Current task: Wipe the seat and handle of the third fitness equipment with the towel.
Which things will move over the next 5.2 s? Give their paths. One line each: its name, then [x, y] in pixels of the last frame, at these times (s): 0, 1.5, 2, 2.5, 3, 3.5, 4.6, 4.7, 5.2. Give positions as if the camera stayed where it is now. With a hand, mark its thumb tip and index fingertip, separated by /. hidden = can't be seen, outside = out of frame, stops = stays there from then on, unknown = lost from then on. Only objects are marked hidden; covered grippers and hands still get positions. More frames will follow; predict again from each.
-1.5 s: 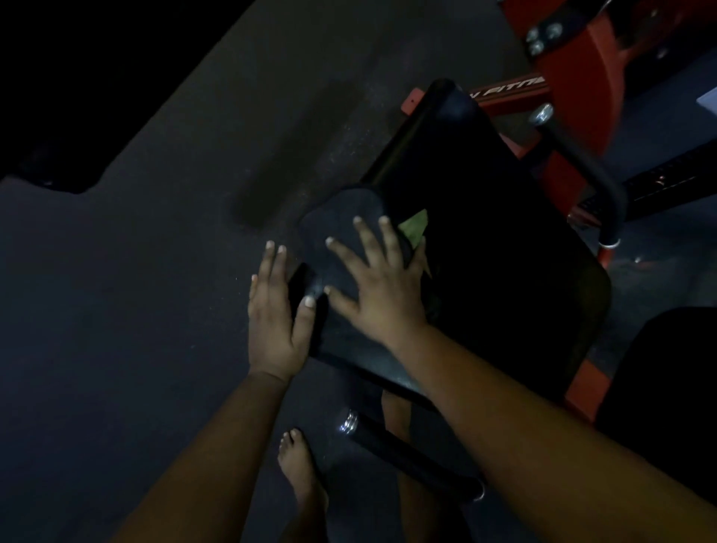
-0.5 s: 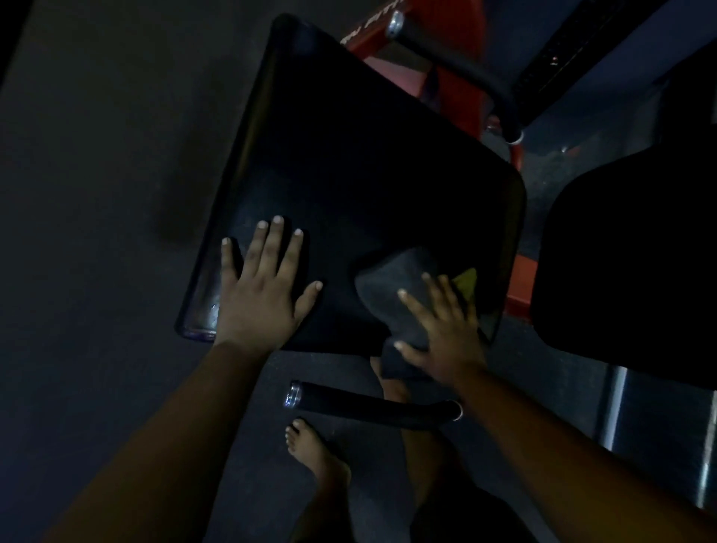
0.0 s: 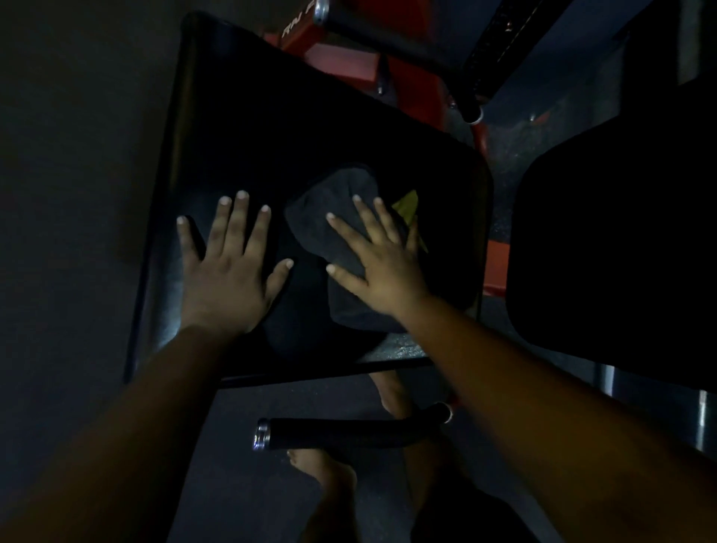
dark gray and green towel: [356, 244] [198, 130] [232, 359] [352, 451] [698, 411] hidden hidden hidden hidden
left hand: [285, 258]/[256, 206] [205, 317]/[143, 284] [176, 427]/[116, 372] outside/[172, 442] outside/[353, 340] outside outside outside outside
right hand: [333, 263]/[338, 213] [166, 172]/[158, 131] [263, 409]/[205, 374] [365, 495]/[329, 410] [647, 488]/[675, 338] unknown

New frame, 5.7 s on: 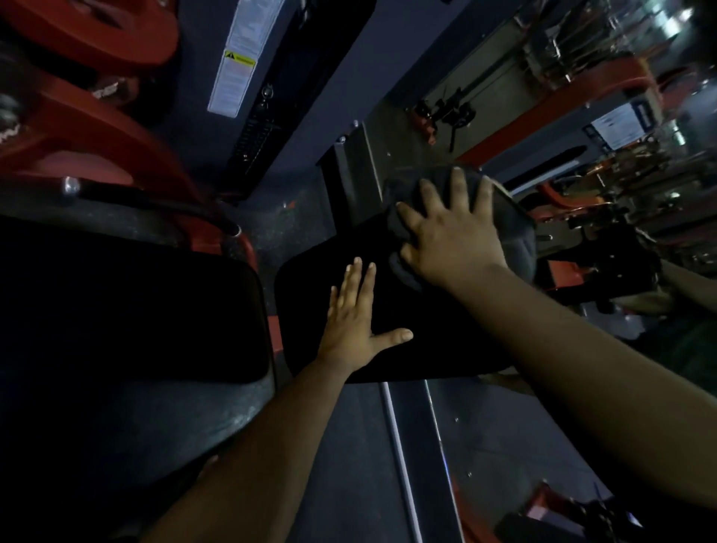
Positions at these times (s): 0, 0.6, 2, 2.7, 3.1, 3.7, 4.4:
dark gray and green towel: [459, 224] [455, 293] [379, 250] [295, 325] [350, 350] [255, 478] outside
left hand: [411, 332]/[367, 266] [397, 347]/[357, 284] [333, 367]/[299, 325] [264, 421]/[248, 371] [241, 450]/[233, 388] [160, 524]/[143, 434] unknown
right hand: [395, 245]/[396, 203] [430, 366]/[425, 307] [347, 301]/[341, 248] [291, 384]/[276, 340] [365, 390]/[333, 361] [243, 477]/[252, 436] outside

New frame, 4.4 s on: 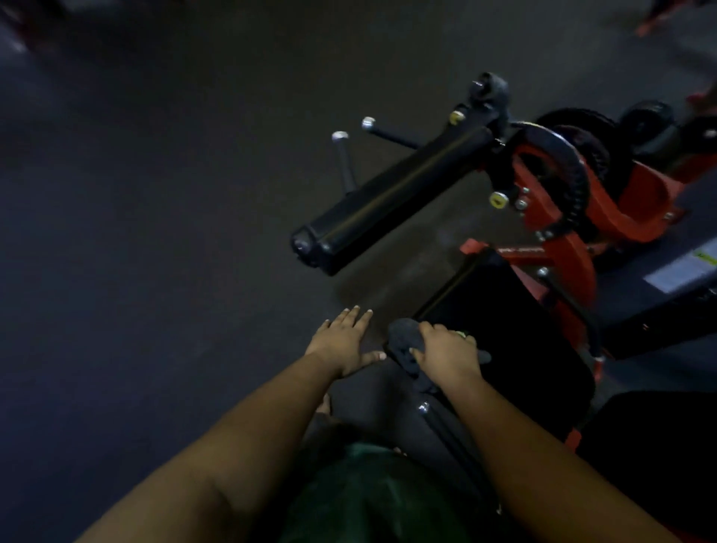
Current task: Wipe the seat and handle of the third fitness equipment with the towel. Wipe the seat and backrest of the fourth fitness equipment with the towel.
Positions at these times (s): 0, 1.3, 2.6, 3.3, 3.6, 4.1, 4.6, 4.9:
dark gray and green towel: [420, 349] [164, 30] outside outside outside outside outside outside
left hand: [381, 351]/[363, 307] [105, 6]/outside outside outside outside outside outside outside
right hand: [410, 346]/[417, 330] [148, 8]/outside outside outside outside outside outside outside

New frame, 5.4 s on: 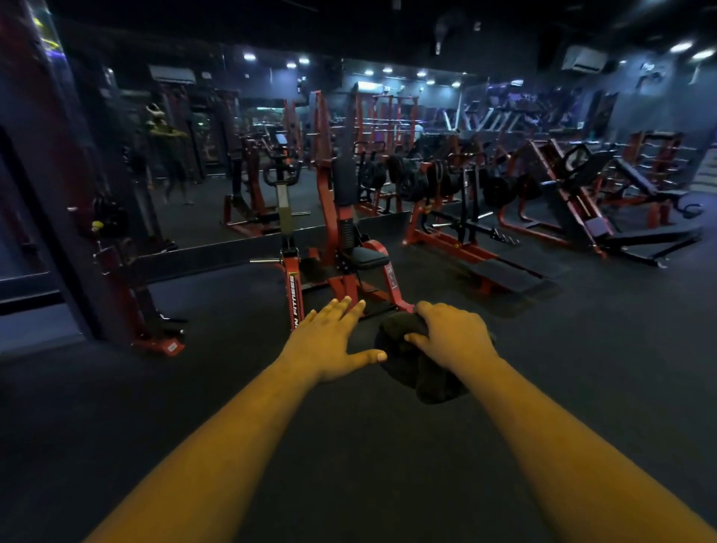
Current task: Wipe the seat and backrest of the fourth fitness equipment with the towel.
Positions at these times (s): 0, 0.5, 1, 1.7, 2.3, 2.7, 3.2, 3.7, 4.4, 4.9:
dark gray and green towel: [423, 358] [403, 260] [414, 231] [394, 217] [388, 202] [393, 205] [394, 208] [390, 208] [390, 211] [391, 197]
left hand: [383, 349]/[362, 294] [386, 256]/[371, 230] [399, 224]/[388, 209] [386, 214]/[386, 215] [390, 193]/[386, 191] [391, 196]/[386, 195] [399, 205]/[389, 203] [385, 200]/[386, 199] [384, 197]/[383, 195] [377, 187]/[377, 188]
right hand: [406, 330]/[416, 316] [394, 249]/[399, 241] [407, 221]/[410, 215] [395, 210]/[397, 208] [391, 199]/[392, 195] [395, 200]/[394, 202] [392, 196]/[390, 198] [392, 200]/[389, 199] [391, 201]/[393, 202] [396, 186]/[397, 183]

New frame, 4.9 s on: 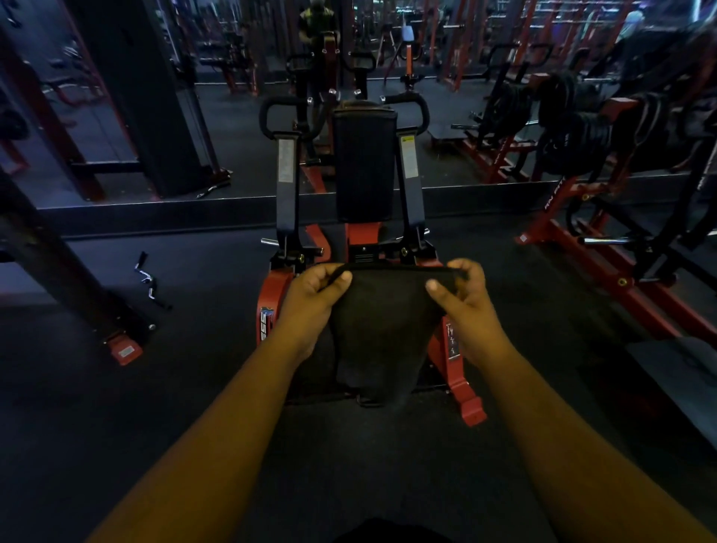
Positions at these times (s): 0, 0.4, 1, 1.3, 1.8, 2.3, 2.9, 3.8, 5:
dark gray and green towel: [387, 330] [392, 372] [398, 349] [426, 347] [412, 325] [384, 315] [422, 364] [402, 341] [389, 316]
left hand: [346, 278]/[353, 274] [355, 317]/[362, 315] [370, 344]/[339, 290] [376, 329]/[348, 297] [376, 326]/[370, 286] [345, 273]/[347, 269] [359, 352]/[351, 347] [369, 353]/[355, 342] [370, 347]/[351, 337]
right hand: [426, 287]/[438, 270] [418, 294]/[406, 289] [431, 338]/[433, 304] [457, 316]/[457, 285] [446, 329]/[434, 297] [407, 314]/[408, 295] [428, 345]/[428, 331] [386, 345]/[399, 330] [378, 323]/[377, 309]

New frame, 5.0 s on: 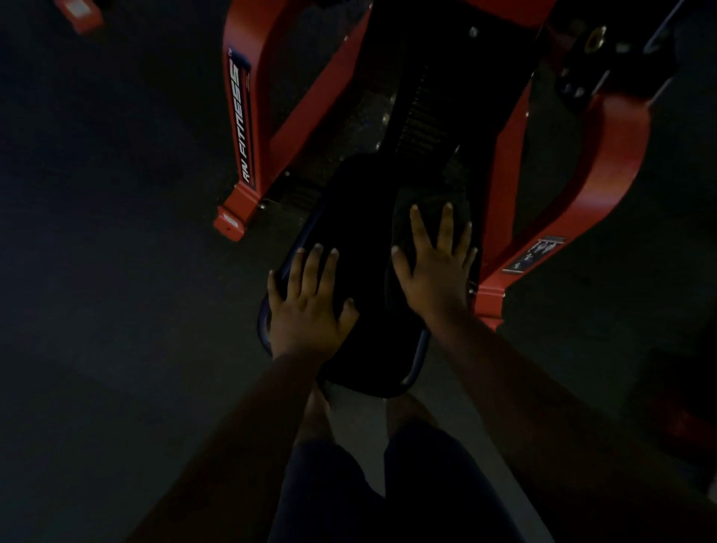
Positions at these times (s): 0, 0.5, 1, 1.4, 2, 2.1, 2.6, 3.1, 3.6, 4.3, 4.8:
dark gray and green towel: [430, 246] [423, 217] [423, 249] [378, 201] [359, 210] [339, 243] [314, 277] [373, 355] [386, 377] [397, 404] [366, 281]
left hand: [347, 299]/[328, 254] [354, 296]/[326, 249] [354, 297]/[326, 248] [354, 295]/[322, 248] [301, 355]/[269, 313] [299, 357]/[265, 315] [285, 370]/[245, 330] [286, 369]/[267, 318] [297, 371]/[272, 310] [328, 437]/[306, 331] [118, 300]/outside
right hand: [397, 249]/[417, 210] [384, 223]/[382, 180] [389, 272]/[395, 215] [334, 202]/[335, 162] [307, 217]/[317, 182] [284, 263]/[287, 230] [265, 306]/[267, 268] [321, 364]/[328, 316] [349, 405]/[362, 352] [375, 410]/[390, 363] [313, 268]/[424, 167]

